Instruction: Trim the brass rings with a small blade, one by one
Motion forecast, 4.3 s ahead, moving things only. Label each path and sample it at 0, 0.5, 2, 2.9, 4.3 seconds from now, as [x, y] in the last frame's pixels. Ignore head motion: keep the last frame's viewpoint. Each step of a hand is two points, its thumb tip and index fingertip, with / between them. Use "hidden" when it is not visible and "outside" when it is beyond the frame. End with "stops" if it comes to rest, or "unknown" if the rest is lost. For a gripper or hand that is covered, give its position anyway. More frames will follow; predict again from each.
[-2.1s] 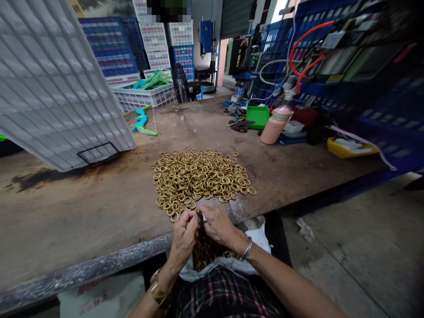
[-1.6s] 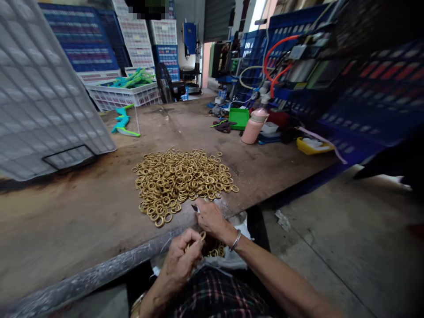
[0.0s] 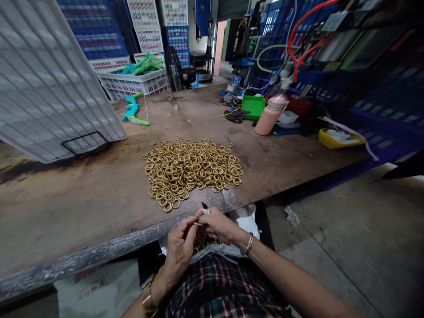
small blade with white-wrapped handle: [205, 208] [205, 214] [189, 193] [197, 198] [195, 200]
brass ring: [198, 223] [195, 219] [180, 222] hidden hidden
left hand: [197, 226]/[198, 219] [196, 221]/[197, 228] [181, 222]/[180, 218] [174, 216]/[175, 216] [184, 209]/[186, 214]
right hand: [198, 221]/[198, 219] [196, 216]/[199, 223] [190, 194]/[190, 191] [192, 199]/[191, 203] [187, 203]/[190, 213]

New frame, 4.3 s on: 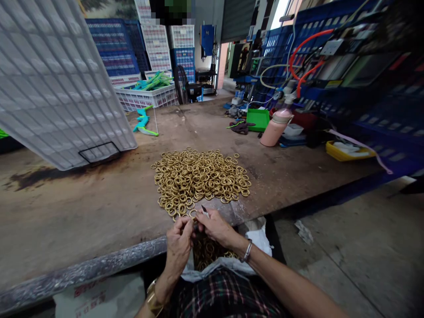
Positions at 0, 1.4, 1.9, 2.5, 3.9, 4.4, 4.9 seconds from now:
small blade with white-wrapped handle: [205, 211] [199, 226] [195, 212] [203, 220] [201, 223] [198, 228] [187, 217]
brass ring: [195, 220] [194, 225] [183, 229] hidden hidden hidden hidden
brass ring: hidden hidden hidden [193, 224] [194, 225] [194, 227] [172, 233]
handful of brass rings: hidden hidden [186, 244] [187, 241] hidden hidden [171, 251]
left hand: [195, 220]/[196, 225] [193, 223]/[193, 231] [186, 227]/[187, 233] [188, 222]/[189, 224] [193, 224]/[193, 231] [194, 225]/[192, 233] [174, 227]/[175, 235]
right hand: [196, 213]/[200, 224] [203, 228]/[197, 223] [196, 214]/[196, 208] [196, 219]/[194, 220] [200, 224]/[198, 227] [202, 228]/[198, 225] [188, 219]/[188, 213]

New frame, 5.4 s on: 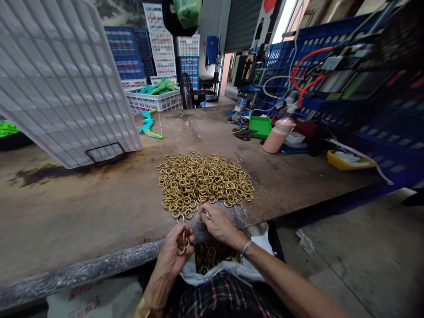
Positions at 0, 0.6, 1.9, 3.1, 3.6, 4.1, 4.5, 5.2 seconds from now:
small blade with white-wrapped handle: [207, 214] [210, 217] [204, 228] [194, 205] [201, 205] [209, 223] [211, 221] [207, 227]
brass ring: [199, 216] [199, 223] [201, 226] [191, 231] hidden hidden hidden hidden
brass ring: hidden hidden hidden hidden [196, 208] [200, 225] stops
left hand: [186, 223]/[187, 228] [198, 223]/[198, 229] [201, 223]/[200, 231] [191, 229]/[192, 230] [188, 222]/[187, 227] [198, 221]/[199, 227] [200, 225]/[202, 232] [200, 226]/[199, 234]
right hand: [202, 214]/[198, 215] [202, 218]/[203, 226] [207, 230]/[202, 228] [196, 207]/[196, 203] [202, 207]/[197, 203] [204, 223]/[199, 222] [202, 220]/[204, 227] [207, 228]/[204, 229]

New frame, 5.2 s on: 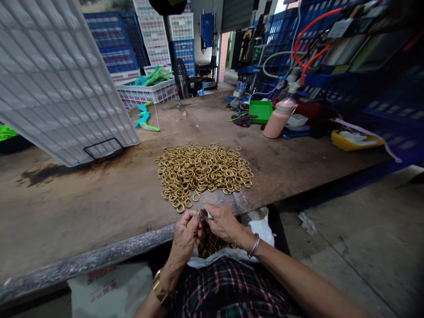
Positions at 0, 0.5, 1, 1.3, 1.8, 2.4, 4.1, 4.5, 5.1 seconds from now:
small blade with white-wrapped handle: [207, 215] [203, 217] [203, 218] [204, 207] [196, 198] [206, 210] [190, 202] [203, 193] [223, 205]
brass ring: [199, 215] [198, 215] [198, 217] [199, 221] [186, 218] hidden hidden hidden hidden
brass ring: hidden hidden hidden hidden hidden hidden hidden [195, 197] [208, 211]
handful of brass rings: hidden hidden hidden hidden [184, 233] hidden [208, 248] hidden hidden
left hand: [199, 214]/[198, 221] [197, 214]/[197, 222] [198, 216]/[197, 225] [195, 221]/[194, 230] [188, 217]/[189, 214] [194, 211]/[194, 216] [212, 231]/[212, 232] [212, 232]/[214, 231] [207, 226]/[206, 224]
right hand: [207, 216]/[204, 217] [206, 219]/[201, 217] [208, 222]/[201, 221] [209, 211]/[204, 207] [198, 201]/[197, 195] [197, 208]/[198, 212] [190, 204]/[191, 199] [197, 193]/[196, 195] [210, 208]/[210, 208]

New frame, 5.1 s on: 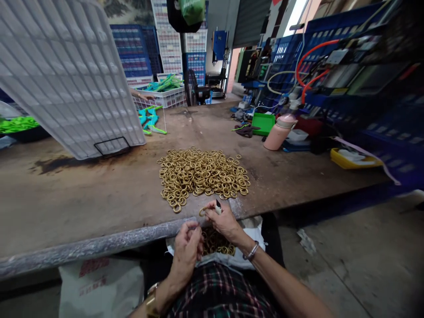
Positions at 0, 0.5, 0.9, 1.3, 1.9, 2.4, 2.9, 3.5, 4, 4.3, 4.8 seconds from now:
small blade with white-wrapped handle: [218, 208] [211, 218] [211, 213] [205, 224] [206, 204] [204, 192] [218, 197] [211, 206] [208, 211] [208, 208] [203, 218]
brass ring: [203, 212] [199, 220] [198, 221] [199, 221] [201, 224] [189, 225] hidden hidden hidden hidden hidden
brass ring: hidden hidden hidden hidden hidden hidden [206, 202] [202, 216] [198, 213] stops
left hand: [201, 225]/[200, 225] [200, 222]/[200, 224] [197, 220]/[198, 228] [198, 221]/[198, 229] [200, 226]/[202, 234] [190, 219]/[191, 224] [196, 209]/[196, 204] [198, 217]/[204, 216] [199, 215]/[199, 220] stops
right hand: [205, 209]/[205, 210] [201, 217]/[203, 221] [203, 215]/[201, 222] [208, 228]/[202, 229] [211, 208]/[206, 202] [207, 196]/[203, 191] [209, 203]/[211, 203] [205, 215]/[205, 217] [200, 211]/[201, 216] [201, 210]/[201, 217] [206, 221]/[200, 219]

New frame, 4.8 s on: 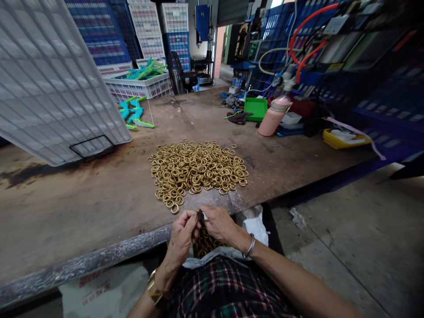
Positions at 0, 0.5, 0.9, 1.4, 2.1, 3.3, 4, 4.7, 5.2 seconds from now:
small blade with white-wrapped handle: [203, 216] [204, 204] [196, 188] [207, 189] [209, 195] [199, 208] [203, 187] [197, 208] [203, 195]
brass ring: [198, 214] [202, 219] [190, 218] hidden hidden hidden hidden hidden hidden
brass ring: hidden hidden hidden [201, 190] [198, 200] [194, 206] [192, 206] stops
left hand: [197, 214]/[197, 221] [202, 220]/[200, 230] [189, 214]/[192, 217] [187, 210]/[187, 217] [197, 199]/[198, 204] [191, 205]/[192, 212] [192, 205]/[193, 212] [188, 205]/[189, 212] [189, 209]/[191, 218]
right hand: [207, 219]/[200, 218] [209, 209]/[204, 205] [200, 191]/[195, 181] [204, 189]/[200, 186] [200, 194]/[202, 201] [204, 210]/[198, 210] [205, 189]/[199, 182] [201, 209]/[195, 209] [207, 194]/[203, 193]

